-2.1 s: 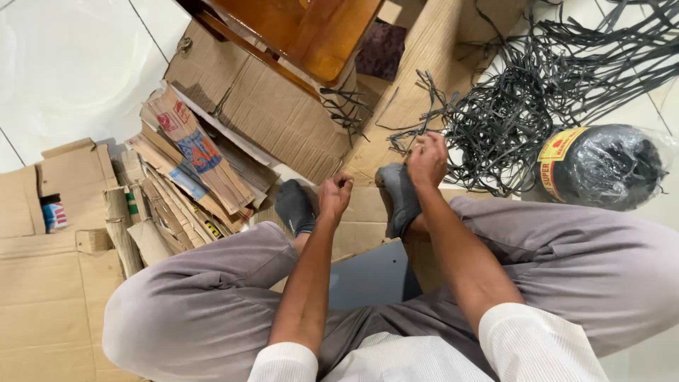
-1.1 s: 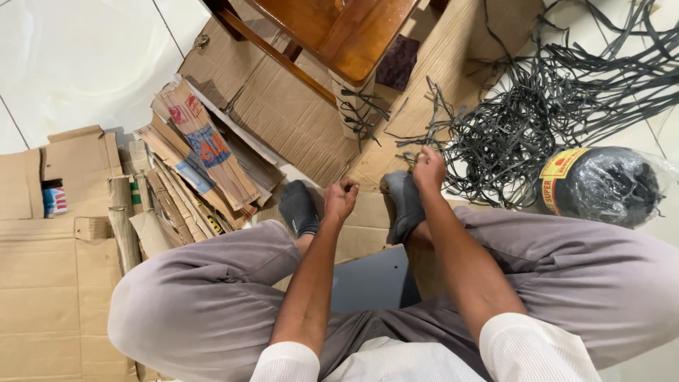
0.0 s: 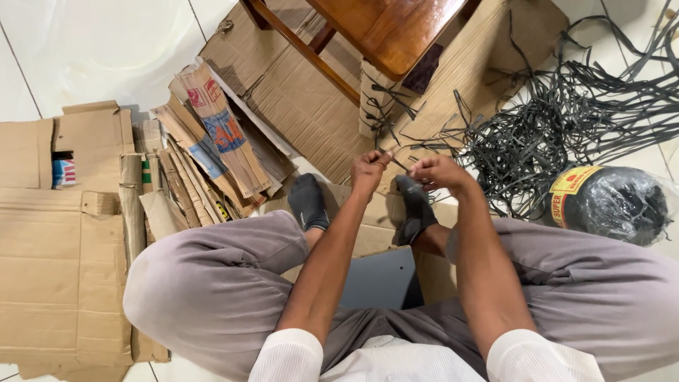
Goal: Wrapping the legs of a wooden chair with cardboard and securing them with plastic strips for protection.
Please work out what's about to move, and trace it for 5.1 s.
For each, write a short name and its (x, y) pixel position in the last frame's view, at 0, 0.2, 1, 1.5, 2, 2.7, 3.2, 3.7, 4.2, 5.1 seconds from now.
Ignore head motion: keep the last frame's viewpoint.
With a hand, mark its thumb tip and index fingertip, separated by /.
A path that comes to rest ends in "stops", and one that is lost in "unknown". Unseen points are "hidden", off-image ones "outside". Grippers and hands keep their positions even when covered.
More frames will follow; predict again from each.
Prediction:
short black plastic strip: (399, 164) (409, 160) (385, 159) (404, 106) (370, 129) (367, 131) (384, 128) (382, 135) (382, 144) (381, 141)
left hand: (390, 153)/(385, 165) (389, 152)/(390, 155) (368, 151)/(371, 158) (353, 122)/(349, 117) (358, 119)/(355, 112) (362, 122)/(361, 121) (361, 136)/(361, 138) (368, 135)/(366, 140) (380, 141)/(381, 144) (380, 144)/(381, 148)
right hand: (414, 173)/(411, 173) (426, 167)/(426, 166) (403, 162)/(405, 167) (421, 111)/(420, 115) (399, 113)/(402, 97) (402, 115)/(409, 105) (405, 131)/(403, 136) (392, 142)/(394, 141) (384, 150)/(389, 145) (385, 137)/(391, 134)

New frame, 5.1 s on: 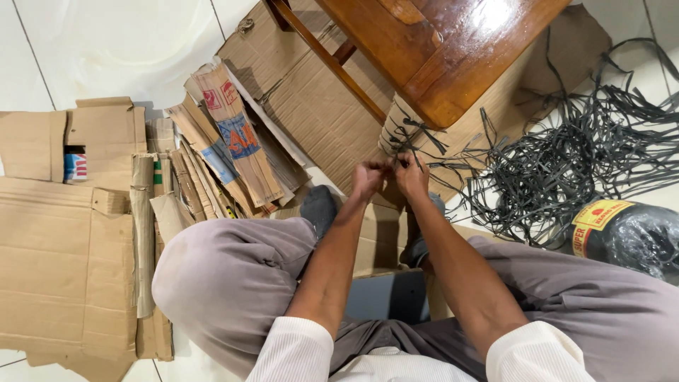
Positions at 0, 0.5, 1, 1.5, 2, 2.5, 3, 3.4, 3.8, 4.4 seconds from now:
left hand: (388, 164)/(389, 168) (383, 163)/(377, 164) (367, 147)/(381, 158) (382, 155)/(383, 156) (380, 163)/(378, 159) (378, 153)/(378, 158) (375, 149)/(381, 154) (382, 153)/(383, 154) (380, 159)/(383, 149) (381, 161)/(379, 155)

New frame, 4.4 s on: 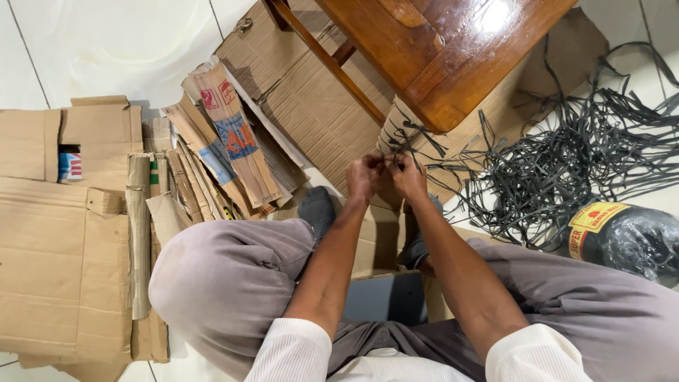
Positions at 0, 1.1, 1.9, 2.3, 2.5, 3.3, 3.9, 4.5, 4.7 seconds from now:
short black plastic strip: (386, 158) (392, 154) (392, 154) (395, 146) stops
tangled pile of black plastic strips: (543, 172) (543, 172) (543, 172) (543, 172) (543, 172) (543, 172) (546, 165) (565, 148) (560, 155)
left hand: (382, 163)/(380, 157) (373, 158)/(371, 154) (370, 162)/(372, 153) (346, 120)/(344, 115) (346, 124)/(346, 118) (374, 169)/(375, 164) (372, 175)/(372, 170) (368, 180)/(368, 174) (347, 148)/(347, 147)
right hand: (387, 161)/(389, 157) (407, 158)/(415, 157) (409, 161)/(414, 158) (427, 161)/(431, 155) (412, 175)/(417, 156) (457, 143)/(469, 130) (433, 180)/(467, 154) (516, 198)/(528, 179) (502, 194)/(509, 184)

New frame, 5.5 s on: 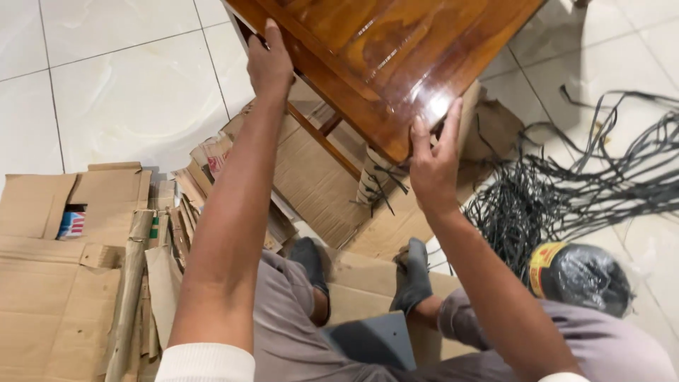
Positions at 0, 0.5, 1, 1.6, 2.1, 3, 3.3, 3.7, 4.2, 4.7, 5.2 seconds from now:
wooden chair: (387, 48) (395, 30) (401, 29) (402, 39) (411, 31) (401, 26) (401, 28) (405, 26) (405, 18) (387, 16) (387, 16)
large flat cardboard sheet: (355, 183) (374, 167) (385, 145) (391, 153) (394, 157) (389, 162) (392, 161) (389, 161) (383, 148) stops
dark purple cloth: hidden hidden (416, 95) (427, 102) (437, 105) (430, 108) (431, 109) (429, 109) (421, 88) stops
left hand: (272, 26)/(258, 34) (293, 11)/(288, 24) (330, 6)/(331, 39) (355, 46)/(348, 69) (325, 30)/(330, 63) (301, 34)/(309, 64) (306, 39)/(311, 72) (309, 48)/(321, 71) (307, 44)/(313, 82) (344, 87)/(333, 111) (274, 152)/(277, 151)
right hand: (418, 121)/(459, 98) (448, 83)/(478, 58) (494, 31)/(509, 9) (525, 36)/(528, 13) (550, 49)/(553, 33) (547, 48)/(546, 33) (555, 46)/(551, 33) (561, 49)/(560, 32) (539, 53)/(539, 49) (408, 109)/(409, 106) (355, 177)/(350, 170)

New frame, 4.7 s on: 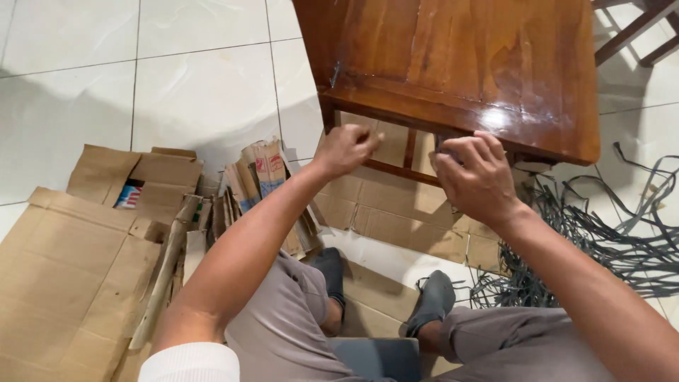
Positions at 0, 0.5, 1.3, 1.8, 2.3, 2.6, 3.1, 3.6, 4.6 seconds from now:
folded cardboard strip: (304, 210) (304, 210) (289, 191) (301, 198) (325, 190) (344, 190) (360, 176) (412, 180) (428, 208)
left hand: (382, 132)/(367, 150) (307, 175)/(310, 174) (261, 188)/(263, 187) (278, 178)/(279, 177) (315, 165)/(314, 163) (332, 165)/(334, 162) (357, 180)/(367, 172) (364, 179)/(371, 173) (380, 191)/(384, 187)
right hand: (437, 164)/(438, 161) (376, 212)/(373, 204) (317, 228)/(307, 212) (334, 229)/(322, 217) (332, 219)/(338, 202) (346, 214)/(360, 192) (407, 167)/(409, 174) (475, 166)/(472, 171) (489, 211)/(480, 214)

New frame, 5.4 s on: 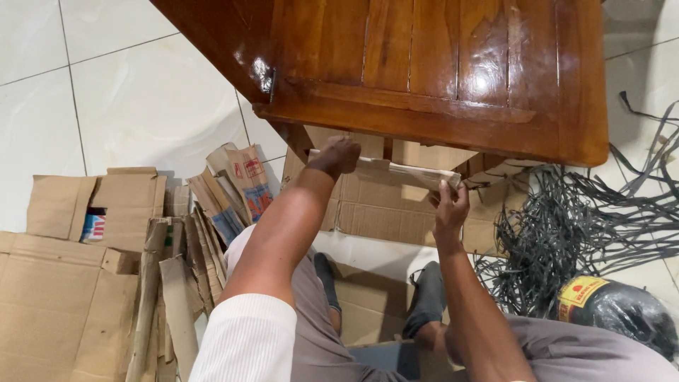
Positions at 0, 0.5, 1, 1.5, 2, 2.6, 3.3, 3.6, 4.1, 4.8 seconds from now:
folded cardboard strip: (386, 170) (385, 167) (385, 163) (386, 165) (382, 165) (375, 172) (340, 164) stops
left hand: (349, 158)/(351, 158) (349, 155)/(352, 154) (351, 156)/(355, 150) (353, 161)/(351, 161) (351, 158)/(349, 158) (358, 166)/(360, 148) (381, 257)/(386, 246) (386, 260)/(389, 246) (382, 253)/(386, 240) (384, 253)/(388, 240)
right hand: (445, 181)/(445, 178) (437, 181)/(459, 173) (416, 188)/(431, 166) (414, 193)/(437, 165) (426, 184)/(436, 163) (440, 211)/(443, 194) (459, 254)/(465, 245) (450, 239)/(458, 228) (466, 241)/(471, 235) (482, 234)/(485, 234)

